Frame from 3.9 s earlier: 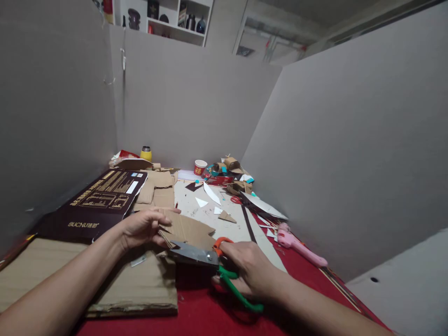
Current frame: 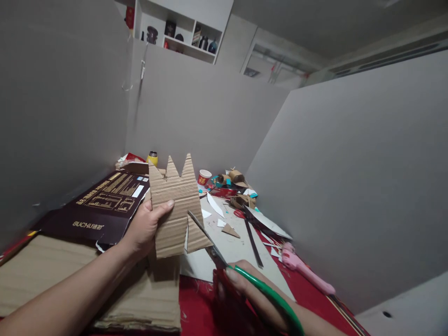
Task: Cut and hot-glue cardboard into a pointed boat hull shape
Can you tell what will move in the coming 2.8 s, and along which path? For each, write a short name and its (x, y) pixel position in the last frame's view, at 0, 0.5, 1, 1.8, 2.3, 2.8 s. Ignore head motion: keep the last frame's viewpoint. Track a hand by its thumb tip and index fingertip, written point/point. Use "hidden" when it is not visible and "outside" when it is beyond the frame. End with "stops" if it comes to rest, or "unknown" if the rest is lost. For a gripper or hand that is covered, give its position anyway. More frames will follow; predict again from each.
scissors with green and orange handles: (224, 266) (225, 266) (229, 272) (231, 277) (230, 276) (234, 282)
left hand: (178, 202)/(178, 195) (178, 203)/(179, 198) (182, 204)/(184, 195) (179, 201)/(181, 194) (184, 209)/(185, 201) (183, 214)/(188, 199)
right hand: (228, 265)/(239, 311) (231, 269)/(239, 314) (236, 278)/(234, 314) (241, 286)/(234, 325) (236, 283)/(242, 323) (243, 294)/(251, 326)

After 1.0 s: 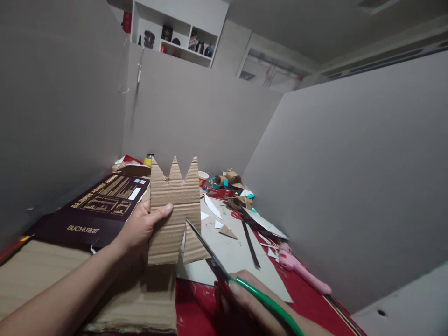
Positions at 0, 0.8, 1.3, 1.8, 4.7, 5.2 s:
spiked cardboard piece with white label: (174, 212) (173, 208) (175, 211) (177, 210) (172, 202) (166, 201)
scissors with green and orange handles: (224, 274) (225, 279) (224, 278) (228, 285) hidden (225, 218)
left hand: (177, 206)/(179, 198) (174, 203)/(176, 196) (179, 212)/(180, 203) (178, 216)/(183, 201) (175, 207)/(173, 197) (172, 205)/(170, 197)
right hand: (230, 280)/(229, 316) (235, 288)/(229, 328) (230, 285)/(236, 326) (237, 296)/(246, 329) unknown

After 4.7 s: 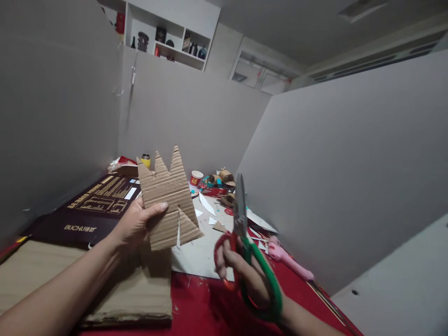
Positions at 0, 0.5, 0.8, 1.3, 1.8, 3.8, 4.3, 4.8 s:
spiked cardboard piece with white label: (167, 199) (161, 199) (160, 199) (145, 183) (184, 243) (194, 188) (172, 192) (163, 190)
scissors with green and orange handles: hidden (216, 212) (209, 209) (235, 218) (228, 212) (235, 195) (227, 208) (222, 209)
small triangular cardboard offcut: hidden (189, 220) (188, 220) (206, 224) hidden (203, 239) stops
left hand: (170, 204)/(168, 195) (167, 202)/(165, 195) (168, 203)/(166, 199) (148, 186)/(147, 183) (178, 232)/(191, 224) (163, 199)/(162, 195) (180, 210)/(180, 207) (179, 213)/(176, 204)

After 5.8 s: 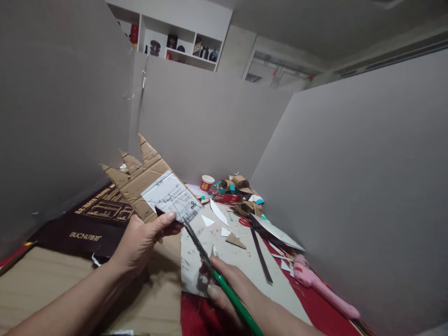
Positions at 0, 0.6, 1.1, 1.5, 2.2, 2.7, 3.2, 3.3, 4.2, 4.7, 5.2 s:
spiked cardboard piece with white label: (154, 187) (160, 189) (158, 191) (159, 192) (160, 192) (162, 191) (157, 193) (158, 193) (162, 198) (165, 203) (165, 204)
left hand: (176, 212)/(175, 207) (182, 216)/(180, 210) (182, 218)/(178, 211) (182, 218)/(179, 212) (182, 220)/(180, 213) (183, 221)/(183, 219) (175, 212)/(176, 206) (175, 212)/(174, 205) (179, 218)/(178, 212) (180, 218)/(176, 202) (179, 218)/(178, 205)
right hand: (209, 287)/(207, 284) (204, 284)/(203, 282) (202, 288)/(200, 286) (204, 285)/(202, 288) (206, 282)/(206, 291) (204, 282)/(207, 292) (206, 285)/(216, 299) stops

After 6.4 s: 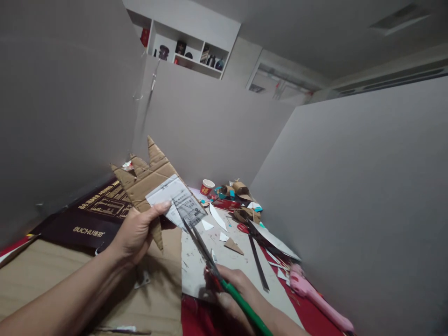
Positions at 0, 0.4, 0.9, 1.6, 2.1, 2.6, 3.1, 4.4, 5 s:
spiked cardboard piece with white label: (160, 189) (184, 218) (216, 212) (209, 214) (171, 182) (171, 182) (172, 187) (173, 192) (173, 193)
scissors with green and orange handles: (215, 271) (257, 247) (268, 242) (249, 251) (223, 261) (218, 269) stops
left hand: (172, 202)/(169, 190) (192, 227)/(194, 210) (206, 258)/(210, 241) (215, 253)/(211, 245) (187, 216)/(184, 208) (195, 218)/(184, 207) (194, 220)/(183, 208) (197, 224)/(185, 211) (196, 225)/(186, 211)
right hand: (220, 293)/(215, 297) (237, 261)/(228, 256) (237, 251)/(234, 252) (223, 258)/(219, 261) (218, 275)/(214, 278) (218, 289)/(209, 290) (217, 284)/(208, 291) (216, 285)/(209, 291) (223, 285)/(208, 294)

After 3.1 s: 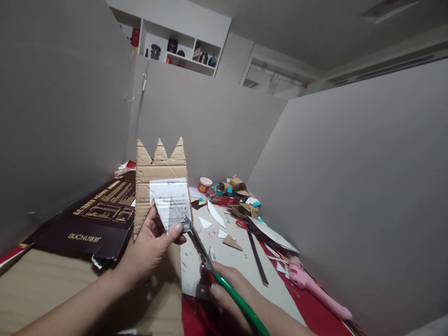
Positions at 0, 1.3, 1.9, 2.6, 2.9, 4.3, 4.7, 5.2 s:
spiked cardboard piece with white label: (163, 189) (165, 194) (166, 195) (166, 194) (167, 193) (169, 198) (168, 199) (173, 203)
left hand: (186, 222)/(176, 209) (190, 225)/(178, 212) (189, 226)/(179, 213) (190, 227)/(180, 215) (189, 228)/(179, 209) (185, 222)/(181, 213) (180, 224)/(177, 214) (182, 231)/(177, 217)
right hand: (211, 284)/(205, 292) (210, 286)/(205, 292) (216, 286)/(204, 295) (213, 281)/(219, 303) (210, 281)/(220, 299) (206, 286)/(216, 299) (205, 297)/(210, 303) (205, 287)/(212, 302)

